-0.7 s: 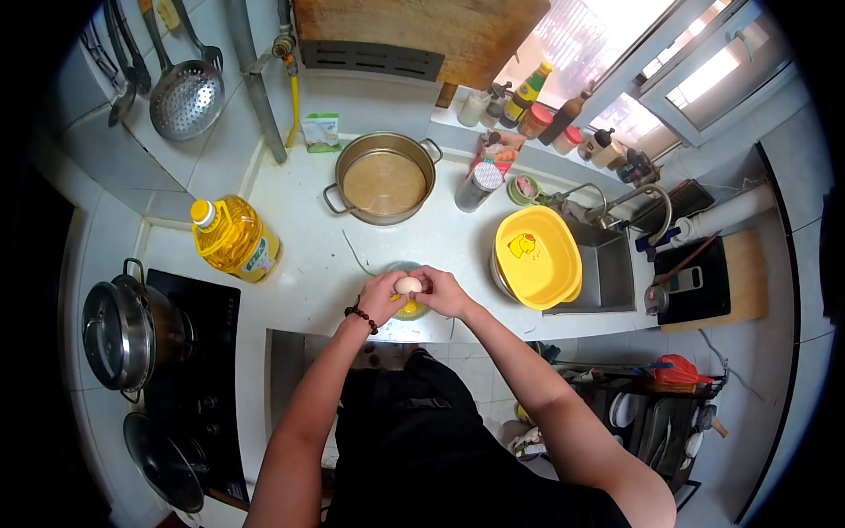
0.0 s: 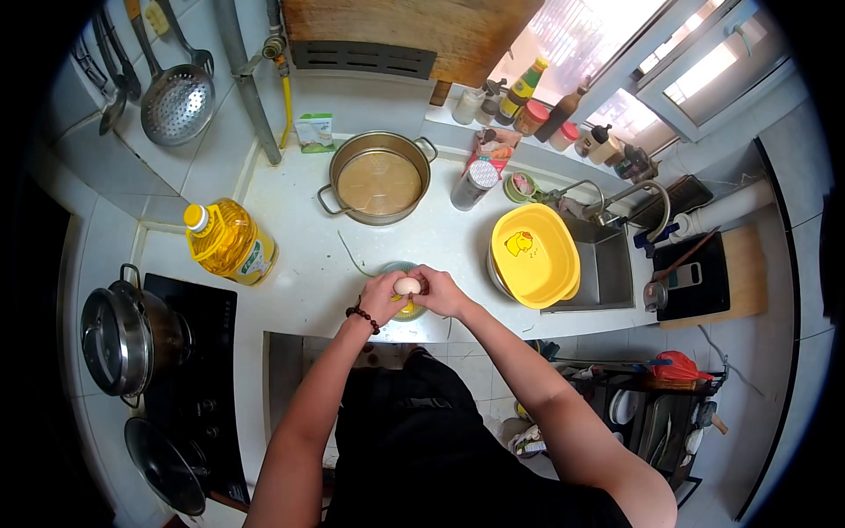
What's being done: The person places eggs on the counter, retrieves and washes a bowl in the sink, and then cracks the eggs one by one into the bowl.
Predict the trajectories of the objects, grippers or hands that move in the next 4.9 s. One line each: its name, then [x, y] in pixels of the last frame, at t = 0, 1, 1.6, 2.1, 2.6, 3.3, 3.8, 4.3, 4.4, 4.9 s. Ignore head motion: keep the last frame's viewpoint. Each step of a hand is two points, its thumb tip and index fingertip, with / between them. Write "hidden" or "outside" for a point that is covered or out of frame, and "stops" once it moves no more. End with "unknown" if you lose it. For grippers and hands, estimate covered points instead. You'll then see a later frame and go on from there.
light brown egg: [407, 285] [405, 286] [406, 278] [410, 268] [405, 282] [543, 376] [588, 468] hidden hidden hidden
left hand: [410, 295]/[406, 279] [396, 294]/[402, 277] [395, 287]/[402, 268] [399, 279]/[405, 255] [400, 294]/[400, 274] [526, 372]/[524, 363] [569, 451]/[565, 446] [583, 459]/[579, 454] [585, 456]/[581, 452] [573, 418]/[567, 413]
right hand: [410, 298]/[411, 278] [418, 297]/[409, 279] [420, 292]/[410, 272] [423, 285]/[416, 260] [412, 297]/[410, 274] [533, 383]/[547, 368] [582, 470]/[593, 466] [555, 477]/[567, 476] [547, 479]/[559, 478] [575, 433]/[579, 425]

